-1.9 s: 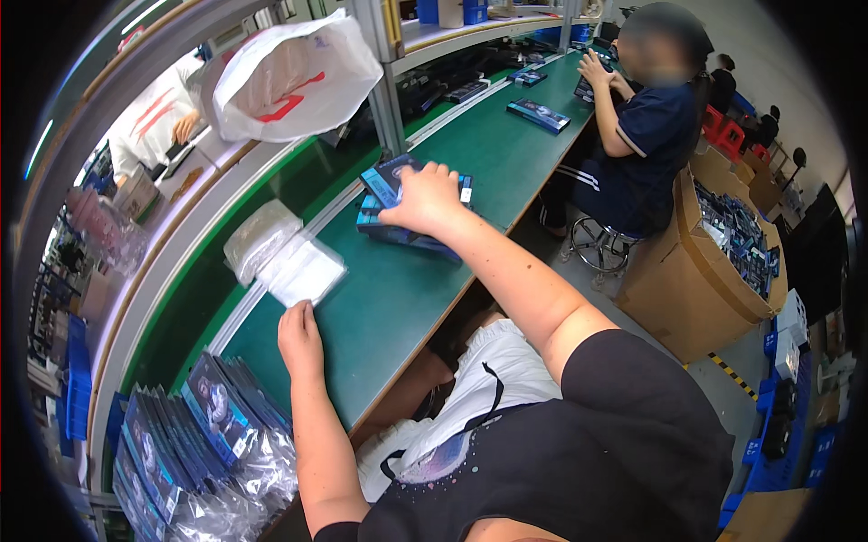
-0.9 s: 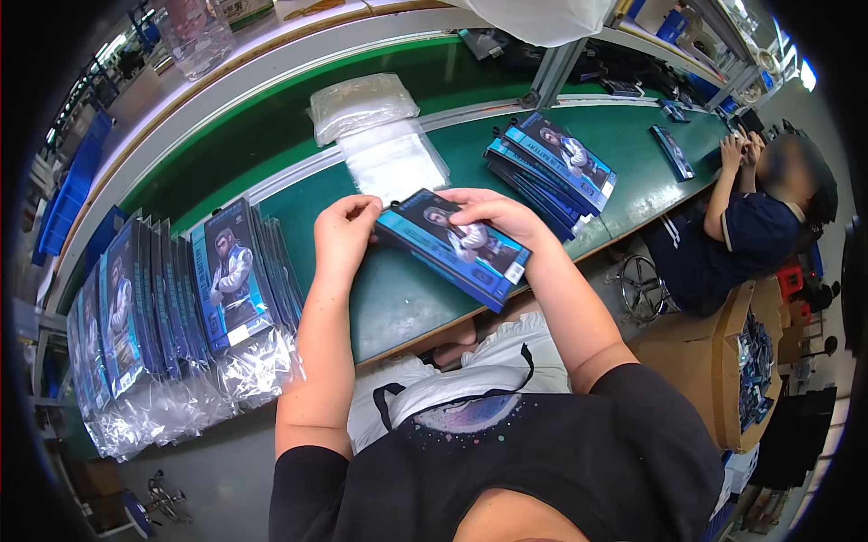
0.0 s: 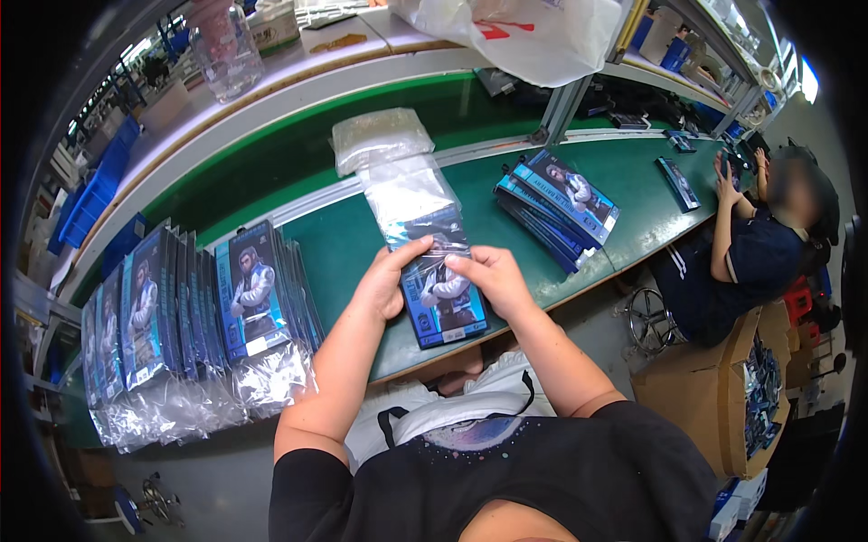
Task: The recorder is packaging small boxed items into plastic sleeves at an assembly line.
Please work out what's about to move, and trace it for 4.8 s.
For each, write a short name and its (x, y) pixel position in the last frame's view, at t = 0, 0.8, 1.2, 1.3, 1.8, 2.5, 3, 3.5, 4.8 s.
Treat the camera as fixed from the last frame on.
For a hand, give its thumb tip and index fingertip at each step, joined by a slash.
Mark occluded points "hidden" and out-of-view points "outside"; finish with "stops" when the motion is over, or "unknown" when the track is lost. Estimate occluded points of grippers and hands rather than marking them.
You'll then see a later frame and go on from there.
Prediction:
blue printed battery box: (439, 282) (457, 305) (244, 278) stops
blue printed battery box: (567, 191) (567, 191) (567, 191) (567, 191) (555, 185) (502, 247) (474, 274) (474, 286) (455, 290)
clear plastic sleeve: (414, 210) (446, 321) (255, 315) stops
left hand: (422, 233)/(427, 232) (384, 335)/(406, 311) (283, 321)/(236, 291) (290, 301)/(244, 271) (400, 239)/(409, 230) (404, 243)/(403, 233) (403, 236)/(404, 219) (399, 235)/(404, 227) (381, 264)/(393, 235)
right hand: (453, 256)/(456, 270) (418, 392)/(393, 364) (508, 288)/(502, 263) (544, 240)/(548, 215) (544, 232)/(574, 176) (496, 229)/(467, 243) (482, 247)/(458, 242) (472, 258)/(443, 249) (451, 264)/(445, 227)

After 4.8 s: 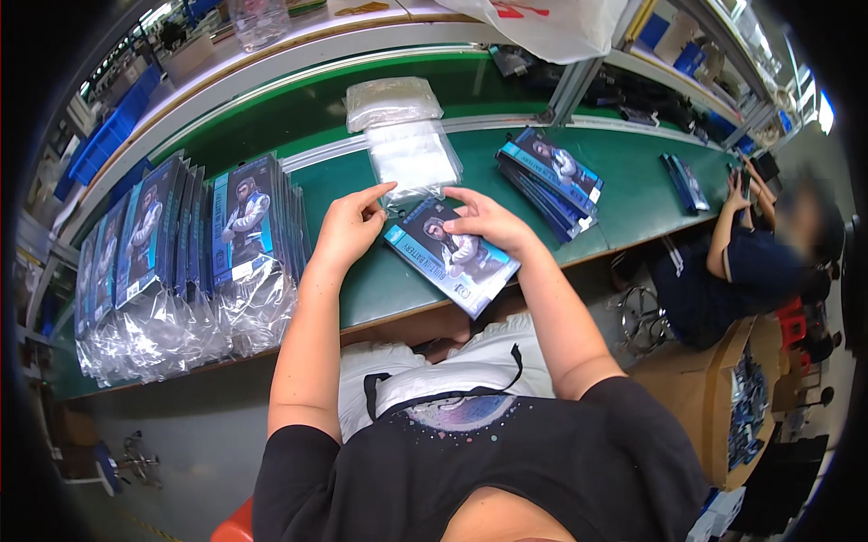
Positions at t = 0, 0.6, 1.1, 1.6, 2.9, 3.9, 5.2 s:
blue printed battery box: (450, 253) (435, 268) (387, 279) (511, 288) (230, 208) stops
blue printed battery box: (555, 165) (555, 165) (555, 165) (555, 165) (510, 189) (427, 239) (428, 265)
clear plastic sleeve: (414, 163) (413, 182) (362, 241) (494, 284) (233, 247) stops
clear plastic sleeve: hidden hidden (439, 159) (439, 159) (410, 158) (409, 160) (384, 178)
left hand: (379, 216)/(395, 190) (391, 237)/(409, 216) (365, 235)/(381, 231) (413, 259)/(471, 287) (399, 197)/(405, 185) (371, 201)/(373, 193) (404, 217)/(405, 212)
right hand: (448, 223)/(446, 191) (445, 234)/(444, 217) (439, 308)/(431, 263) (505, 262)/(489, 250) (510, 222)/(513, 170) (431, 220)/(430, 190) (440, 247)/(444, 238)

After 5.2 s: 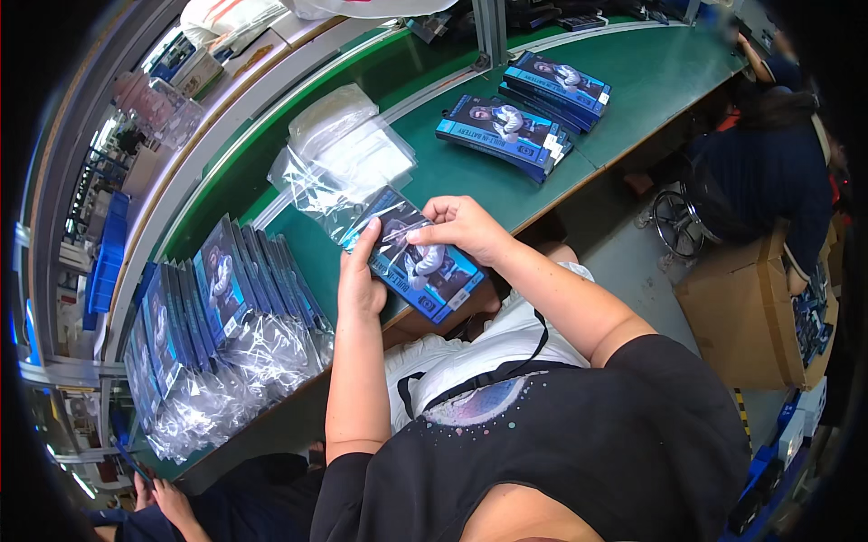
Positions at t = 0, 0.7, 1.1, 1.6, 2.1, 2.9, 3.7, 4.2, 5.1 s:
blue printed battery box: (414, 255) (442, 251) (237, 233) (218, 277) (218, 277) (218, 277) (218, 277) (218, 277) hidden
blue printed battery box: (502, 127) (502, 127) (502, 127) (495, 127) (492, 137) (420, 236) (429, 247) (403, 261) (199, 236)
clear plastic sleeve: (339, 194) (439, 249) (249, 236) (239, 304) (239, 304) (239, 304) (239, 304) (239, 304) hidden
clear plastic sleeve: (372, 157) (372, 157) (372, 157) (372, 157) (367, 162) (375, 167) (372, 176) (351, 221) (203, 243)
left hand: (370, 220)/(375, 214) (393, 225)/(460, 234) (261, 276)/(226, 241) (369, 219)/(367, 200) (379, 197)/(374, 178) (372, 208)/(375, 205) (375, 239)/(378, 223) (367, 240)/(370, 223) (230, 294)/(201, 260)
right hand: (414, 235)/(418, 224) (467, 218)/(445, 219) (412, 291)/(381, 268) (489, 131)/(501, 85) (489, 141)/(479, 117) (411, 212)/(396, 205) (423, 220)/(427, 200) (439, 282)/(420, 231) (428, 195)/(412, 142)

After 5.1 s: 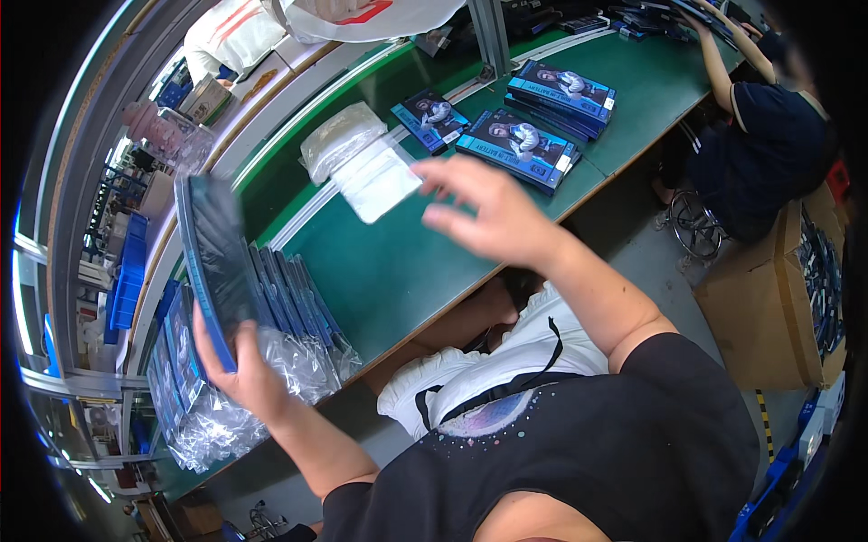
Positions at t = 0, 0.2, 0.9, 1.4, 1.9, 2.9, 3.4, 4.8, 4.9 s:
blue printed battery box: (217, 264) (228, 296) (226, 301) (226, 301) (226, 301) (226, 301) (226, 301) hidden hidden
blue printed battery box: (518, 144) (502, 139) (485, 209) (434, 248) (434, 242) (394, 267) (462, 259) (219, 305) (219, 305)
blue printed battery box: hidden hidden (526, 146) (526, 146) (526, 146) (526, 146) (526, 146) (489, 216) (446, 251)
clear plastic sleeve: (221, 271) (238, 323) (239, 330) (239, 330) (239, 330) (239, 330) (239, 330) hidden hidden
clear plastic sleeve: (377, 179) (377, 179) (381, 177) (382, 176) (382, 182) (372, 252) (451, 268) (232, 334) (232, 334)
left hand: (250, 318)/(221, 286) (248, 307)/(219, 299) (379, 217)/(379, 207) (379, 226)/(381, 213) (368, 234)/(370, 224) (356, 249)/(369, 231) (369, 276)/(411, 278) (381, 214)/(378, 206) (378, 218)/(377, 212)
right hand: (438, 218)/(419, 167) (484, 150)/(498, 104) (486, 243)/(489, 178) (423, 220)/(408, 217) (425, 222)/(417, 194) (444, 307)/(414, 220) (411, 320)/(377, 291) (480, 181)/(457, 204) (440, 215)/(423, 214)

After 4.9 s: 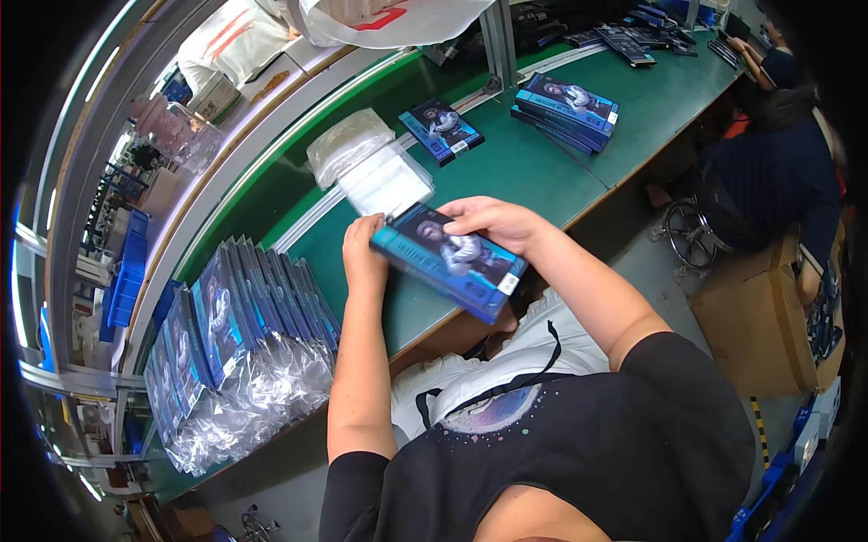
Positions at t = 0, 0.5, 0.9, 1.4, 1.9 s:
blue printed battery box: (450, 259) (442, 249) (438, 270) (441, 292) (388, 259)
clear plastic sleeve: (387, 183) (388, 186) (395, 192) (393, 240) (378, 247)
left hand: (382, 226)/(381, 219) (370, 237)/(371, 230) (375, 256)/(379, 238) (375, 261)/(383, 253) (366, 257)/(371, 243)
right hand: (446, 224)/(428, 222) (435, 224)/(421, 206) (436, 241)/(428, 212) (434, 266)/(439, 263) (447, 295)/(426, 208)

